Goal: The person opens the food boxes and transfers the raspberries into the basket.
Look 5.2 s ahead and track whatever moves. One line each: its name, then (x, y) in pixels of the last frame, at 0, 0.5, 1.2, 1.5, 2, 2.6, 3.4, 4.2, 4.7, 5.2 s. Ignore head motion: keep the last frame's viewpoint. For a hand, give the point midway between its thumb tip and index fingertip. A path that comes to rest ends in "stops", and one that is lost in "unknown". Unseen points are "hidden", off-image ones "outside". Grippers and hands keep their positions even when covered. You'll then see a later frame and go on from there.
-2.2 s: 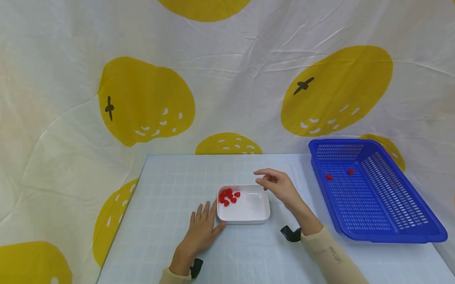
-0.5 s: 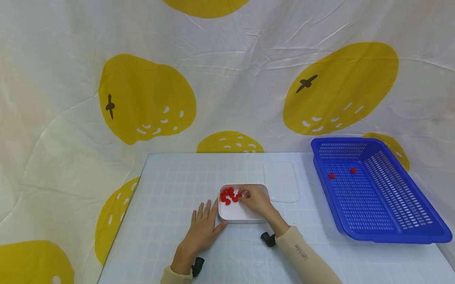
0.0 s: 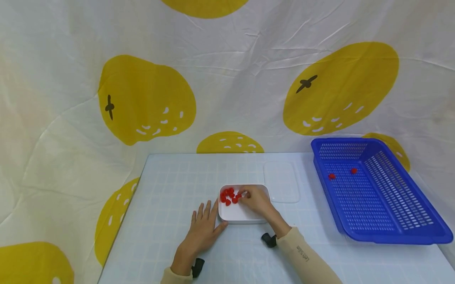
red raspberry: (239, 196) (236, 192) (241, 190) (247, 189) (264, 185) (295, 176) (340, 158) (334, 164) stops
right hand: (238, 199) (235, 195) (241, 193) (247, 192) (265, 188) (296, 178) (343, 160) (348, 160) (338, 152) (305, 156)

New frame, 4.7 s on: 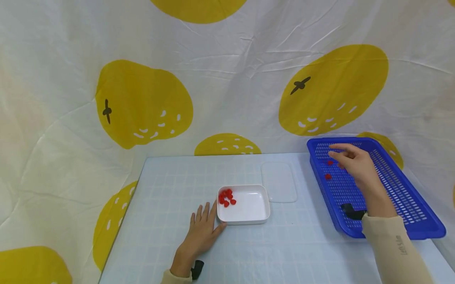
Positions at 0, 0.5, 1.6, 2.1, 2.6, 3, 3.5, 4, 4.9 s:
red raspberry: (233, 202) (233, 202) (233, 202) (233, 202) (233, 201) (233, 201) (232, 202) (232, 200) (238, 193)
right hand: (333, 151) (301, 155) (241, 188) (233, 195) (233, 202) (233, 204) (233, 205) (233, 202) (239, 195)

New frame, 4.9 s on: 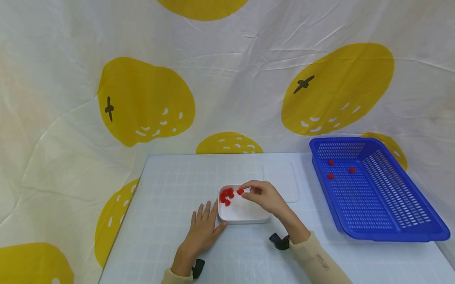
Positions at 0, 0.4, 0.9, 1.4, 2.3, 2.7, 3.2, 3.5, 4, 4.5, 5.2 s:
red raspberry: (240, 192) (249, 188) (263, 183) (287, 174) (333, 157) (338, 158) (340, 159) (334, 169) stops
right hand: (240, 194) (248, 190) (264, 184) (289, 175) (337, 158) (342, 160) (343, 160) (344, 154) (319, 150) (275, 163) (240, 181)

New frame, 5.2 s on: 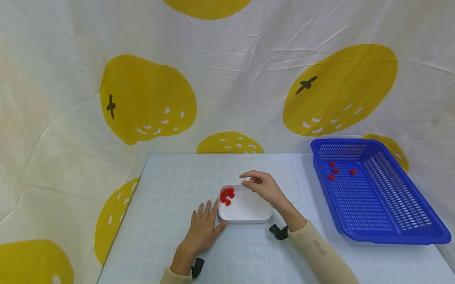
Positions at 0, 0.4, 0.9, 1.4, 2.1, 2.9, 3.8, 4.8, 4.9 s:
red raspberry: (227, 203) (227, 203) (227, 203) (228, 203) (228, 204) (229, 199) (242, 193) (276, 179) (281, 178)
right hand: (241, 181) (233, 190) (228, 199) (228, 203) (228, 205) (230, 200) (243, 194) (278, 181) (283, 179)

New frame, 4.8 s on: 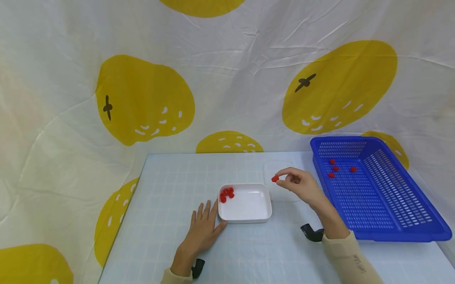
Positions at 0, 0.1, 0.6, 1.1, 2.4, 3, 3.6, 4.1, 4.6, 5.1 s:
red raspberry: (275, 178) (280, 177) (314, 165) (333, 158) (346, 180) stops
right hand: (277, 180) (283, 178) (317, 167) (338, 160) (346, 154) (308, 157) (265, 173) (236, 187) (223, 194) (222, 197)

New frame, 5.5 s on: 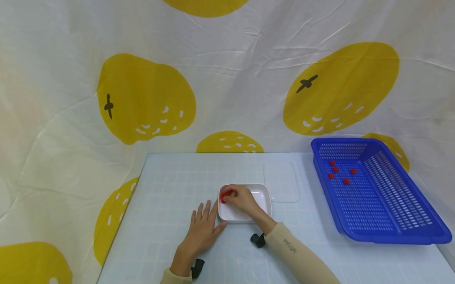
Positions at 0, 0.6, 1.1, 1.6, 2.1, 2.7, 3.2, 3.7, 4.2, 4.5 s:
red raspberry: (223, 196) (223, 195) (224, 194) (227, 191) (242, 186) (266, 177) (295, 165) (325, 158) (344, 156) (341, 159)
right hand: (223, 197) (223, 196) (223, 195) (228, 193) (243, 187) (269, 178) (297, 166) (328, 159) (346, 157) (342, 160)

